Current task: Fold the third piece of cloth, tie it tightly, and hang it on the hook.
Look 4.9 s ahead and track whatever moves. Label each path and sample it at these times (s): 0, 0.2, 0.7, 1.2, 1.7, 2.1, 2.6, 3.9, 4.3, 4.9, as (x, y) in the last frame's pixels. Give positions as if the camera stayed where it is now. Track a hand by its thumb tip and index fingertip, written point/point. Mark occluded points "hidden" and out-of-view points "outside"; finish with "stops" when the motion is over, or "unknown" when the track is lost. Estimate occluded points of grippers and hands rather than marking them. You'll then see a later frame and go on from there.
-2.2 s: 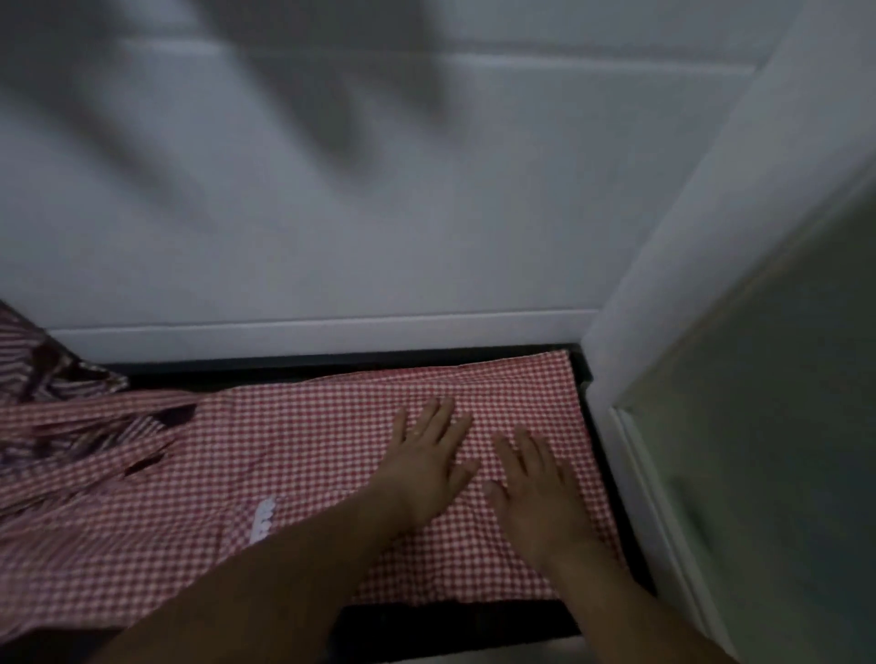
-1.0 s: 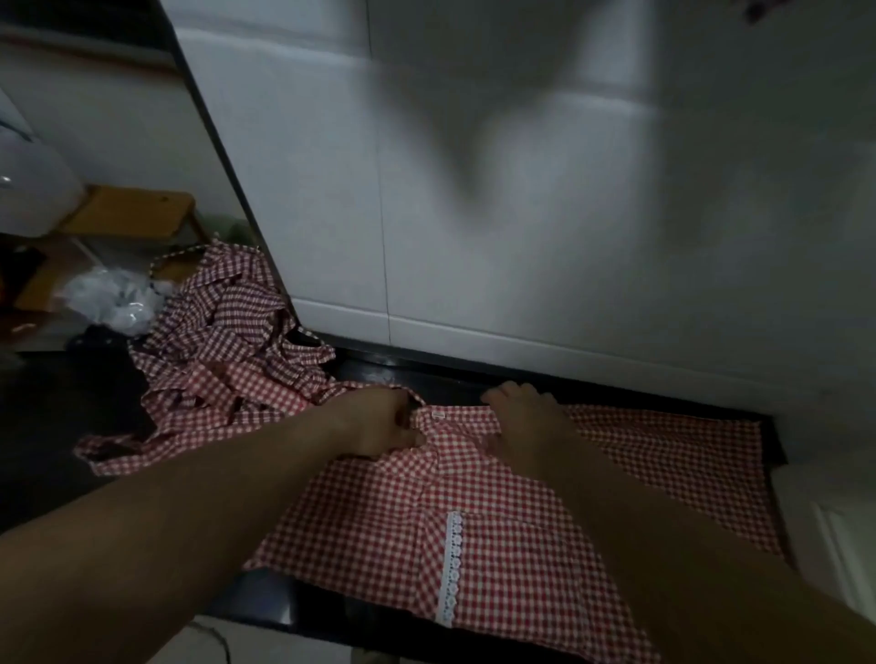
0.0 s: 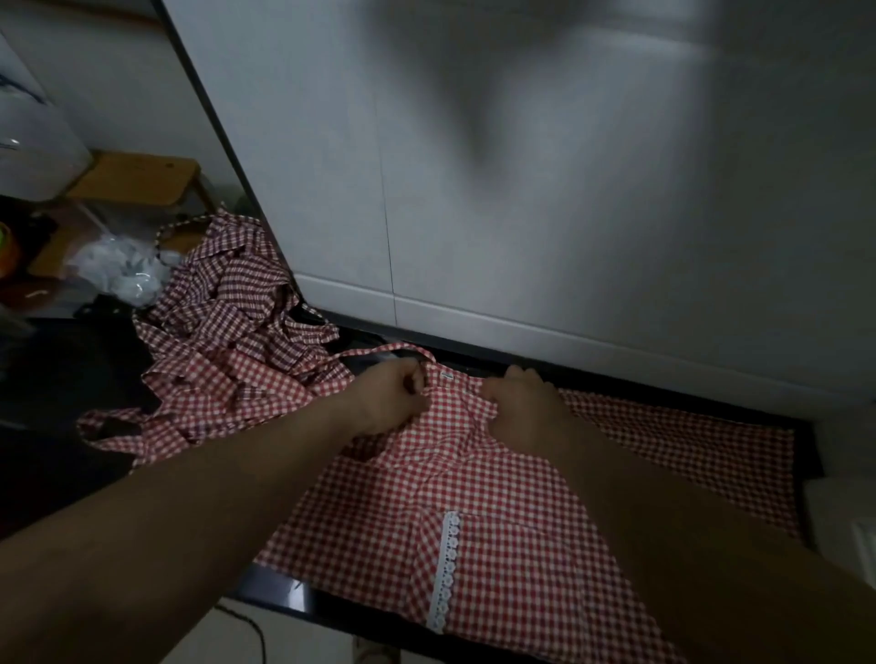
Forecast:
red and white checkered apron: (479, 504) (476, 494) (486, 504) (461, 500) (464, 509) (423, 532) (429, 521) (541, 504) (502, 547) (554, 534)
left hand: (428, 407)/(416, 399) (426, 360)/(416, 364) (472, 444)/(468, 436) (421, 516)/(423, 458) (186, 503)/(158, 498) (166, 498)/(171, 490) (161, 484)/(170, 493) unknown
right hand: (485, 416)/(487, 407) (507, 388)/(511, 382) (484, 434)/(488, 397) (481, 511)/(486, 456) (364, 559)/(382, 516) (305, 580)/(311, 524) (262, 591)/(282, 507) (285, 523)/(304, 426) (461, 416)/(458, 404) (534, 538)/(551, 492)

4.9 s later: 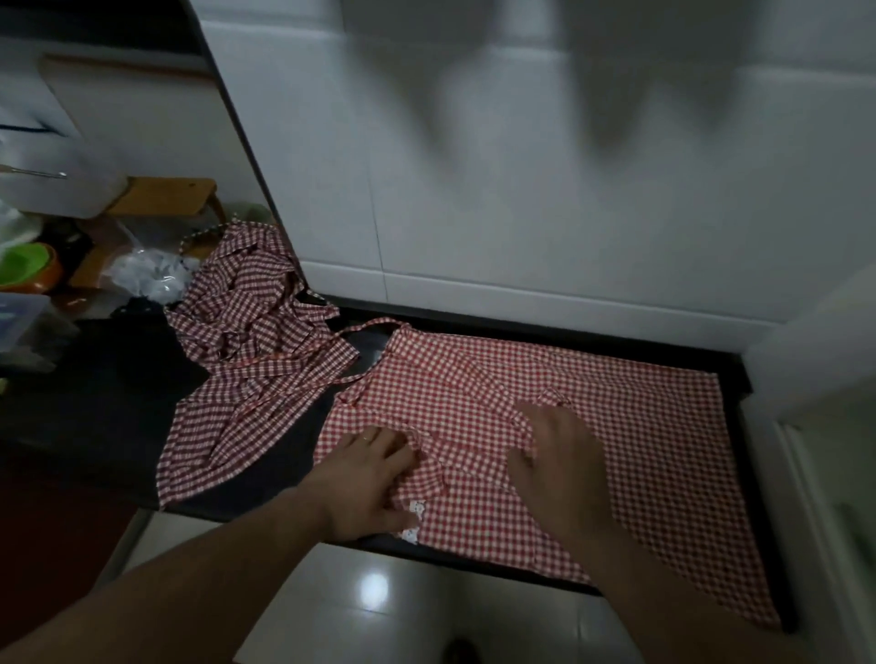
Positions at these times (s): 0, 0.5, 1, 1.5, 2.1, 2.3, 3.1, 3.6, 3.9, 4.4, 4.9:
red and white checkered apron: (527, 445) (524, 452) (537, 461) (522, 455) (527, 473) (525, 457) (514, 470) (510, 480) (511, 471) (510, 498) (513, 476)
left hand: (416, 511)/(417, 459) (377, 548)/(392, 493) (368, 516)/(370, 503) (436, 376)/(434, 375) (444, 371)/(441, 343) (441, 361)/(436, 351) (384, 468)/(383, 444) (355, 512)/(354, 486) (356, 492)/(366, 468) (440, 479)/(427, 475) (497, 480)/(499, 427)
right hand: (511, 449)/(522, 413) (470, 520)/(478, 473) (498, 555)/(503, 504) (573, 420)/(577, 417) (643, 403)/(651, 396) (638, 397)/(652, 401) (693, 525)/(692, 501) (666, 546)/(675, 522) (674, 549)/(679, 524) (625, 494)/(646, 509) (575, 485)/(596, 445)

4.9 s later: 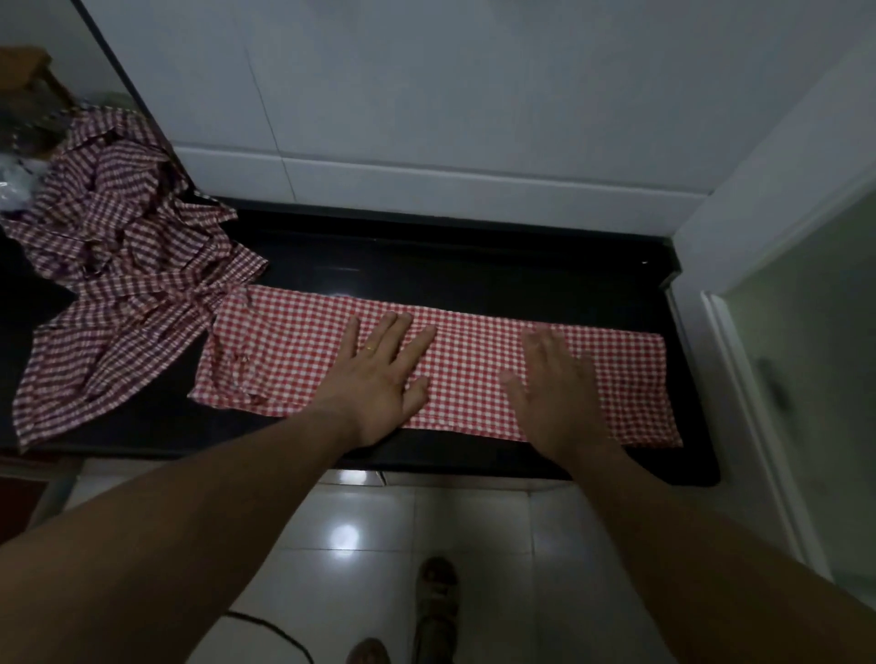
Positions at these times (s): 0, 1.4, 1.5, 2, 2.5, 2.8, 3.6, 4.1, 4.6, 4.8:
red and white checkered apron: (445, 370) (428, 358) (418, 358) (420, 353) (429, 340) (438, 341) (435, 347) (434, 335) (443, 333) (438, 341)
left hand: (427, 375)/(428, 322) (212, 336)/(205, 335) (202, 359)/(187, 375) (218, 398)/(211, 411) (214, 268)/(197, 280) (260, 462)/(221, 485) (225, 303)/(213, 312) (290, 374)/(287, 357) (277, 411)/(272, 423) (256, 507)/(281, 500)
right hand: (510, 372)/(532, 334) (305, 360)/(325, 350) (276, 354)/(300, 345) (270, 326)/(302, 340) (327, 267)/(329, 287) (321, 288)/(329, 297) (282, 387)/(289, 364) (312, 330)/(297, 338) (313, 321)/(318, 312) (314, 327)/(309, 335)

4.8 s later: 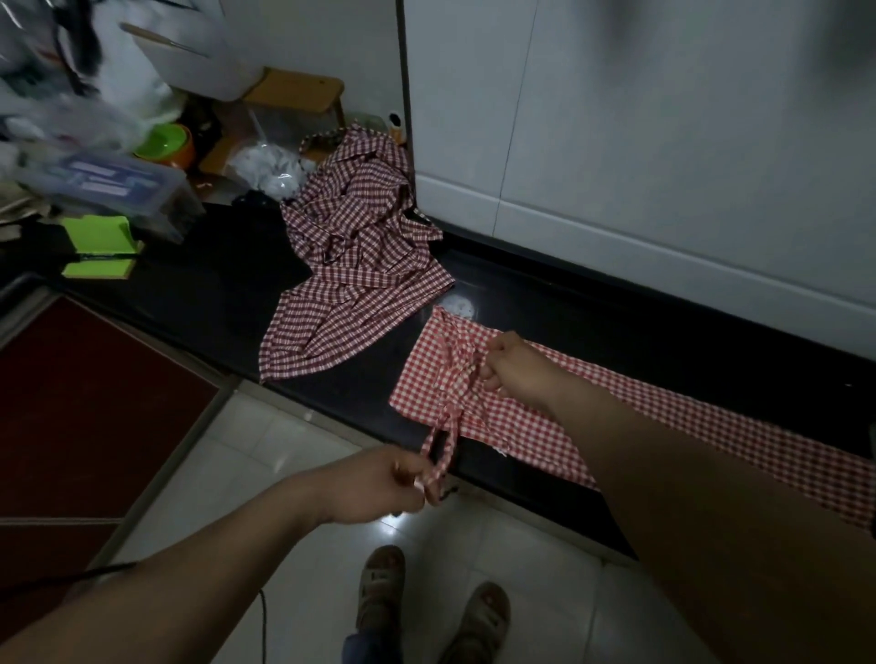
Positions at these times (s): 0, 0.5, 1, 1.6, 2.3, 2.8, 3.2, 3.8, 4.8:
red and white checkered apron: (609, 411) (601, 435) (617, 443) (659, 447) (662, 448) (687, 449) (707, 453) (719, 456) (661, 411)
left hand: (419, 498)/(440, 500) (426, 455)/(427, 439) (461, 381)/(425, 371) (551, 367)/(538, 376) (524, 402)/(494, 386) (551, 399)/(547, 397) (592, 397)/(575, 399) (624, 412)/(591, 404) (605, 399)/(607, 372)
right hand: (490, 357)/(481, 360) (484, 383)/(471, 377) (485, 397)/(479, 370) (592, 347)/(533, 377) (561, 395)/(571, 386) (570, 373)/(547, 407) (613, 397)/(597, 396) (679, 400)/(687, 402) (634, 356)/(608, 372)

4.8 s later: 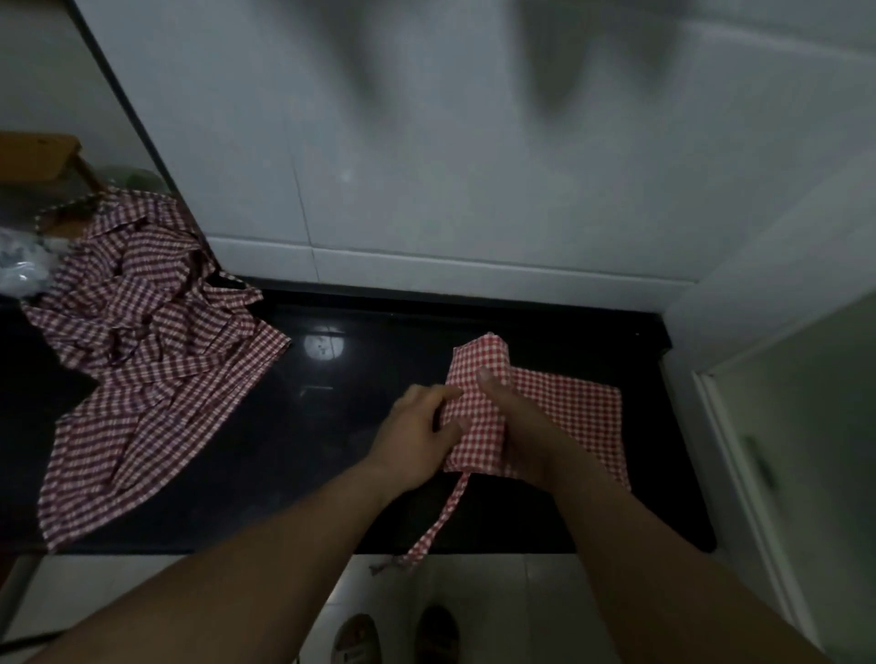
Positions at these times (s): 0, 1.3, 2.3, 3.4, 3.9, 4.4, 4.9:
red and white checkered apron: (513, 415) (509, 410) (489, 401) (503, 409) (486, 416) (488, 424) (491, 426)
left hand: (465, 420)/(461, 391) (471, 390)/(476, 354) (488, 413)/(490, 421) (522, 414)/(519, 371) (492, 422)/(496, 380) (452, 425)/(438, 432) (484, 514)/(484, 519)
right hand: (477, 373)/(463, 390) (469, 402)/(488, 364) (483, 382)/(466, 403) (532, 400)/(541, 364) (504, 383)/(506, 354) (502, 392)/(510, 365) (491, 524)/(478, 528)

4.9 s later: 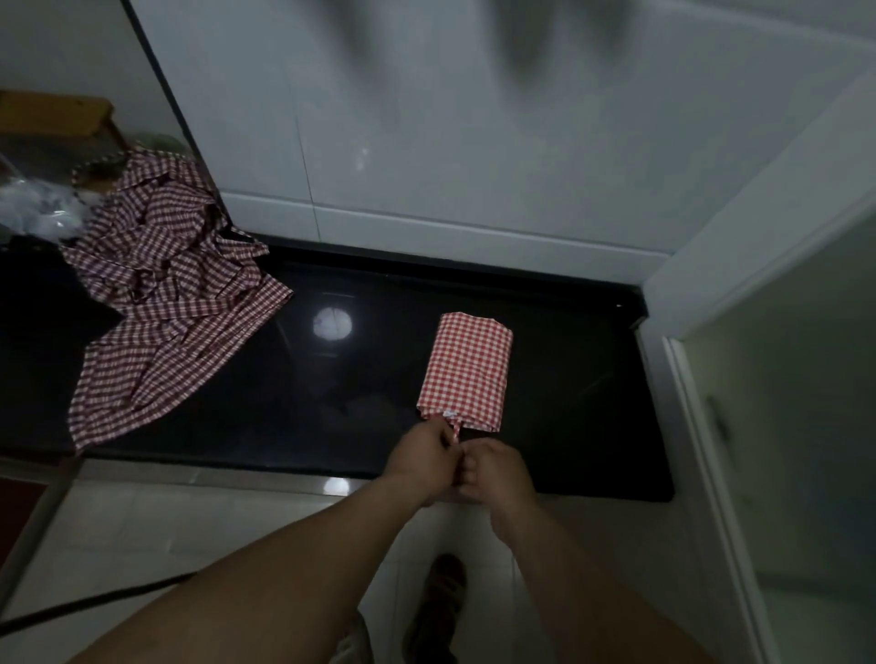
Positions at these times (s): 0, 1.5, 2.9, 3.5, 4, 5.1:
red and white checkered apron: (467, 371) (465, 381) (480, 373) (495, 390) (485, 334) (446, 375)
left hand: (456, 448)/(456, 452) (456, 434)/(458, 457) (477, 359)/(452, 378) (499, 349)/(452, 344) (467, 297)/(465, 297) (443, 358)/(432, 355)
right hand: (462, 457)/(450, 458) (461, 460)/(455, 462) (477, 321)/(496, 322) (478, 322)/(496, 334) (492, 353)/(479, 333) (511, 392)/(516, 383)

